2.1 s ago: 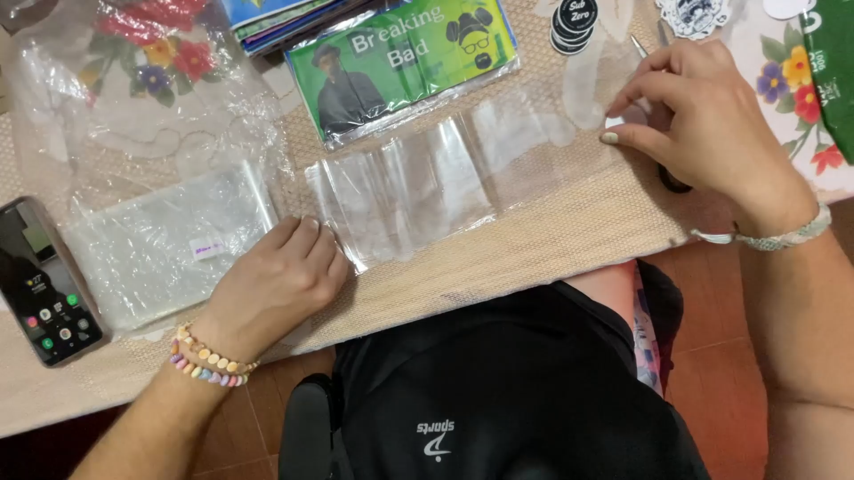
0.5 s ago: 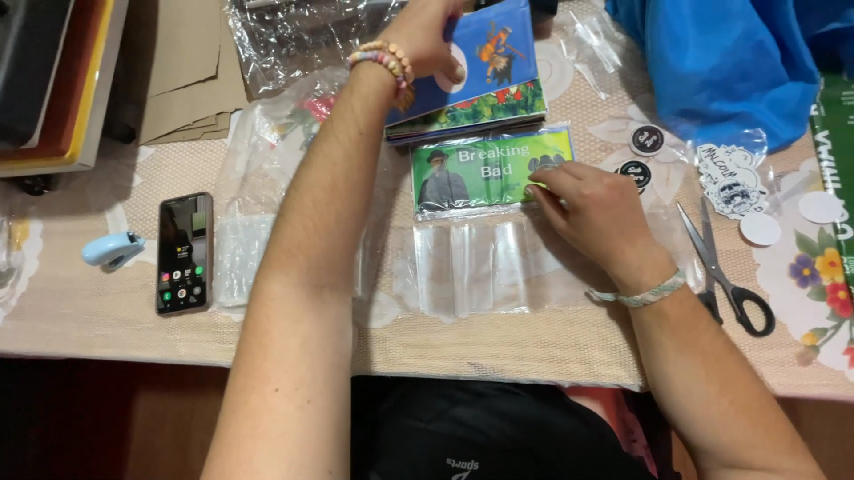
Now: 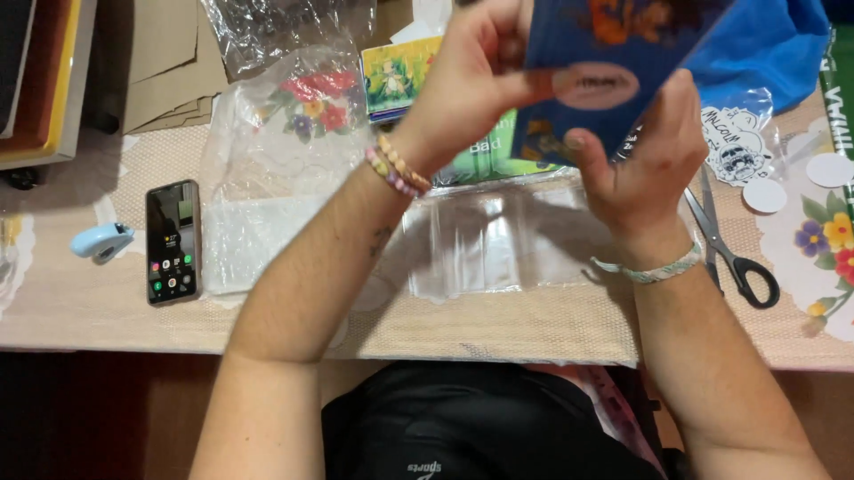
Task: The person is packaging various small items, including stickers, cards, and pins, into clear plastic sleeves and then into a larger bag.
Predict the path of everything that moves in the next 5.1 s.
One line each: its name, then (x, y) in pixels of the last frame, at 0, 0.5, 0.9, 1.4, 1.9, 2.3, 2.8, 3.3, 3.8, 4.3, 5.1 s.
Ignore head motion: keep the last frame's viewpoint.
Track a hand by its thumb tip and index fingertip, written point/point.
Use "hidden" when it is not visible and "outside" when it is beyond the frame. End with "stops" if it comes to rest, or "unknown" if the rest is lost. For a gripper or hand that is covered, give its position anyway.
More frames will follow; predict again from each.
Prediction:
blue Dragon Ball Z card wallet: (617, 67) outside (849, 238) (639, 263) outside (805, 222) (777, 193) (778, 166) (756, 168) (739, 166) (645, 221)
clear plastic sleeve: (594, 240) (620, 229) (617, 222) (600, 179) (639, 139) (578, 172) (573, 172) (574, 168) (535, 158) (532, 173) (541, 178)
left hand: (581, 75)/(570, 27) (609, 229)/(605, 188) (593, 200)/(611, 183) (574, 148)/(579, 144) (463, 229)/(481, 212) (365, 230)/(379, 221) (487, 236)/(512, 132) (497, 197)/(511, 170) (559, 116)/(563, 87) (556, 109)/(562, 76) (536, 124)/(550, 76)
right hand: (588, 125)/(644, 72) outside outside/(817, 238) (651, 165)/(644, 150) (805, 89)/(802, 78) (732, 126)/(702, 143) (680, 64)/(645, 92) (706, 38)/(658, 67) (609, 106)/(576, 135) (585, 125)/(570, 151) (586, 130)/(558, 144)

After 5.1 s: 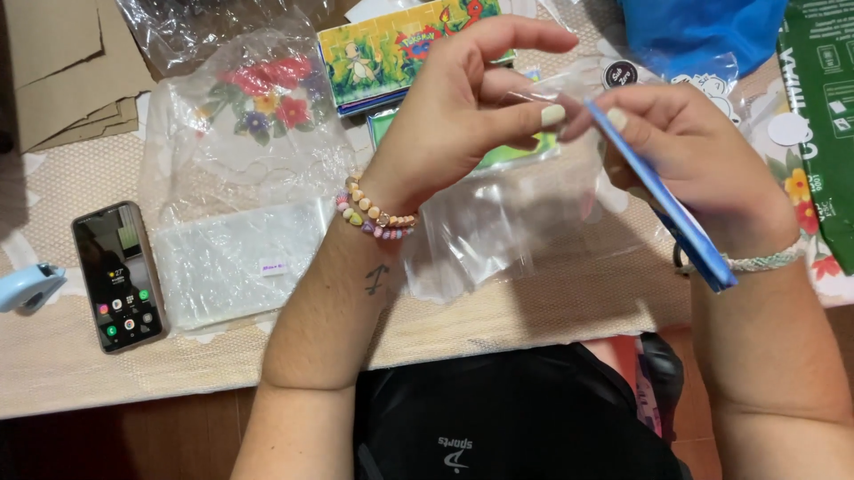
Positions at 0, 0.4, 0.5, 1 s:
blue Dragon Ball Z card wallet: (660, 197) (686, 102) (706, 92) (779, 102)
clear plastic sleeve: (567, 167) (603, 145) (607, 145) (602, 167)
left hand: (558, 106)/(566, 50) (548, 86)/(562, 72) (541, 101)/(559, 75) (588, 141)/(571, 115)
right hand: (605, 108)/(567, 123) (763, 44)/(658, 27) (770, 53)/(667, 17) (818, 137)/(837, 147)

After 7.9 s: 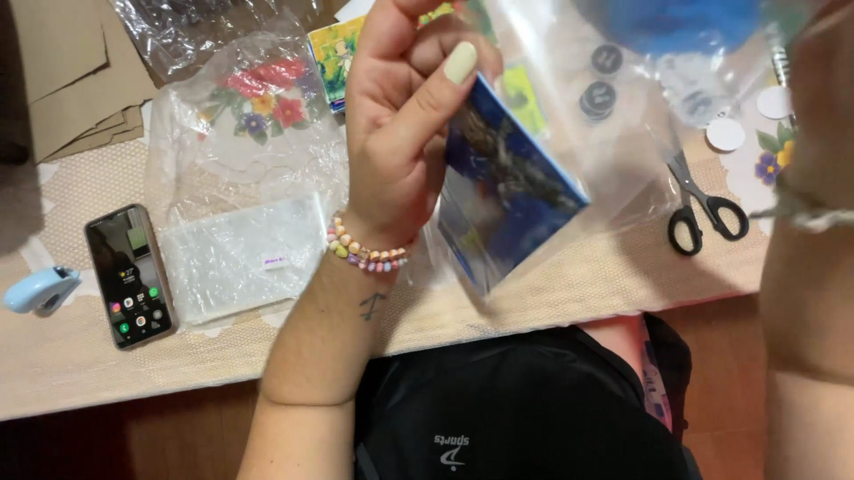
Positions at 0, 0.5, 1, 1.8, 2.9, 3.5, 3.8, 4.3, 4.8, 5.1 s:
blue Dragon Ball Z card wallet: (504, 187) (439, 188) (485, 200) (471, 223) (483, 231) stops
clear plastic sleeve: (567, 153) (466, 200) (490, 198) (473, 221) (483, 231) stops
round black Sub Zero sticker: (599, 97) (599, 97) (599, 97) (599, 97) (496, 167) (484, 169) (483, 164) (477, 165) stops
left hand: (465, 57)/outside (436, 74)/(414, 14) (402, 140)/(402, 85) (480, 245)/(490, 233) (495, 188)/(499, 174) (494, 193)/(495, 160) (491, 187)/(488, 154) (486, 185)/(486, 150) stops

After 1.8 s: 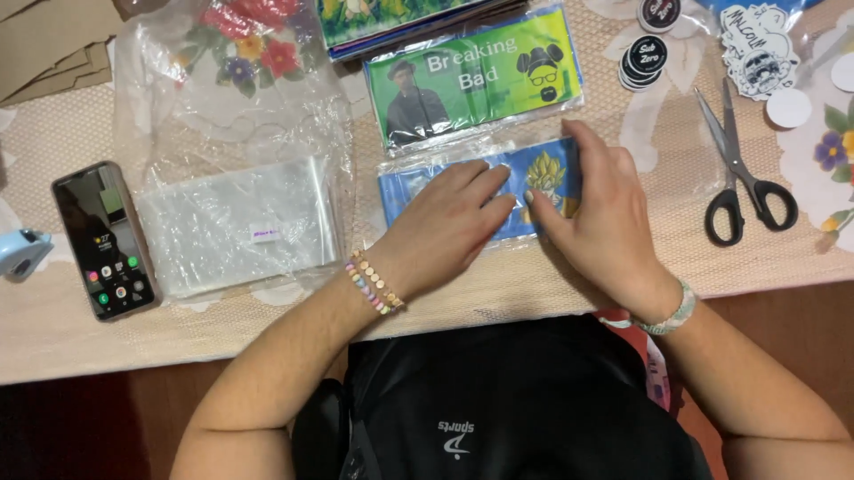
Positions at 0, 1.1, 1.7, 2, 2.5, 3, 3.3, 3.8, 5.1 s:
round black Sub Zero sticker: (647, 55) (519, 134) (504, 136) (503, 129) (496, 130) (492, 129) (490, 128) (475, 147) (495, 172)
round white sticker backing: hidden hidden hidden hidden hidden hidden (506, 111) (484, 129) (811, 98)
left hand: (491, 221)/(502, 209) (513, 159)/(519, 142) (510, 163)/(514, 124) (508, 156)/(507, 116) (501, 153)/(504, 111) (499, 150)/(499, 109) (500, 149)/(500, 109) (467, 118)/(471, 138) (466, 162)/(474, 154)
right hand: (532, 192)/(571, 118) (524, 129)/(525, 111) (521, 118)/(514, 116) (520, 114)/(521, 108) (519, 113)/(509, 113) (513, 121)/(504, 114) (509, 121)/(508, 116) (503, 135)/(495, 151) (805, 96)/(833, 77)

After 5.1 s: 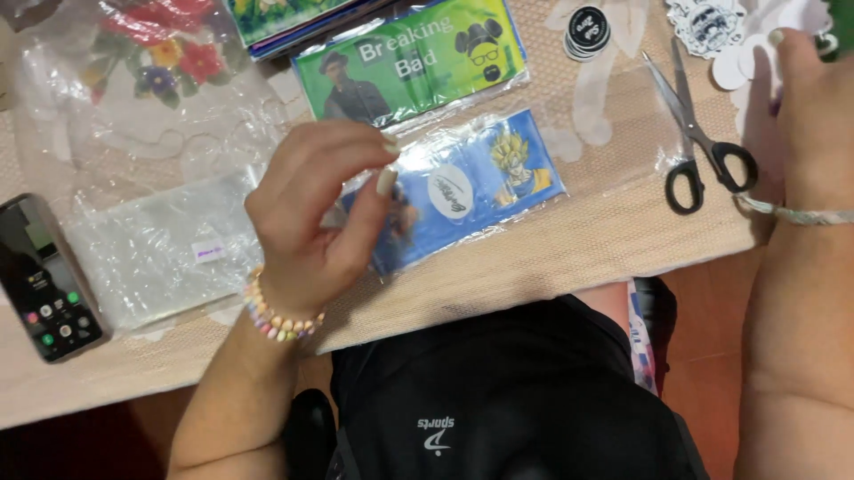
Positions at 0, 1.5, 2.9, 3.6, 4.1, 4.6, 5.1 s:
blue Dragon Ball Z card wallet: (451, 192) (451, 192) (451, 192) (451, 192) (457, 194) (487, 104) (468, 106)
clear plastic sleeve: (451, 192) (451, 192) (451, 192) (451, 192) (456, 189) (487, 101) (468, 103)
round black Sub Zero sticker: (396, 191) (568, 142) (505, 174) (507, 175) (514, 181) (562, 127) (534, 143)
left hand: (386, 171)/(397, 161) (466, 228)/(486, 195) (466, 239)/(492, 205) (465, 239)/(491, 206) (474, 242)/(494, 203) (327, 134)/(321, 88) (324, 129)/(311, 108)
right hand: (753, 55)/(779, 32) (570, 163)/(592, 159) (519, 164)/(541, 147) (520, 161)/(553, 134) (530, 151)/(522, 156) (620, 102)/(596, 105) (581, 118)/(584, 95)

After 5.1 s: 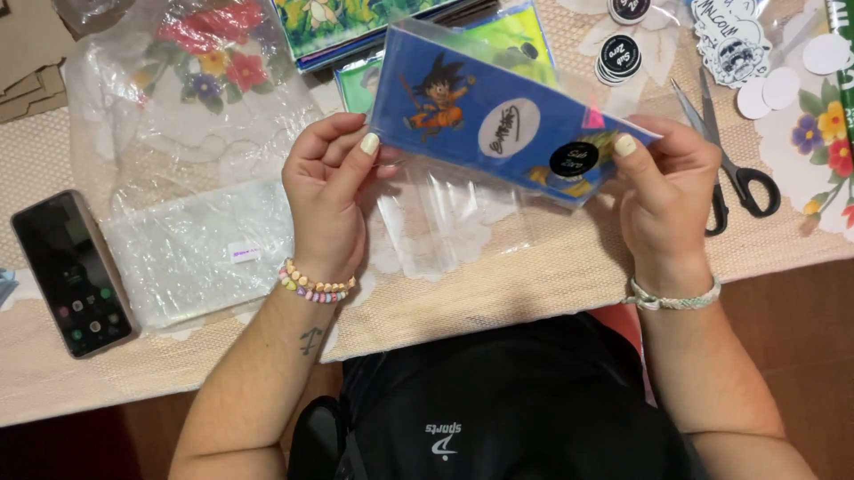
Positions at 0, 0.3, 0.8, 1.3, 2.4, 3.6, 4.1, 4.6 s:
blue Dragon Ball Z card wallet: (510, 123) (485, 130) (477, 138) (475, 138) (460, 132) (446, 83) (454, 81) (454, 81)
clear plastic sleeve: (510, 120) (485, 126) (477, 134) (475, 134) (469, 131) (446, 86) (455, 83) (455, 83)
round black Sub Zero sticker: (574, 160) (556, 167) (550, 165) (547, 164) hidden hidden hidden hidden
left hand: (372, 139)/(360, 119) (417, 170)/(423, 139) (431, 166)/(441, 154) (429, 163)/(440, 158) (381, 178)/(366, 156) (399, 181)/(405, 149) (423, 262)/(397, 186) (394, 232)/(377, 147)
right hand: (620, 138)/(621, 117) (596, 135)/(598, 117) (580, 159)/(595, 112) (590, 159)/(596, 109) (494, 231)/(502, 164) (525, 42)/(552, 0) (589, 189)/(597, 126) (635, 173)/(636, 119)

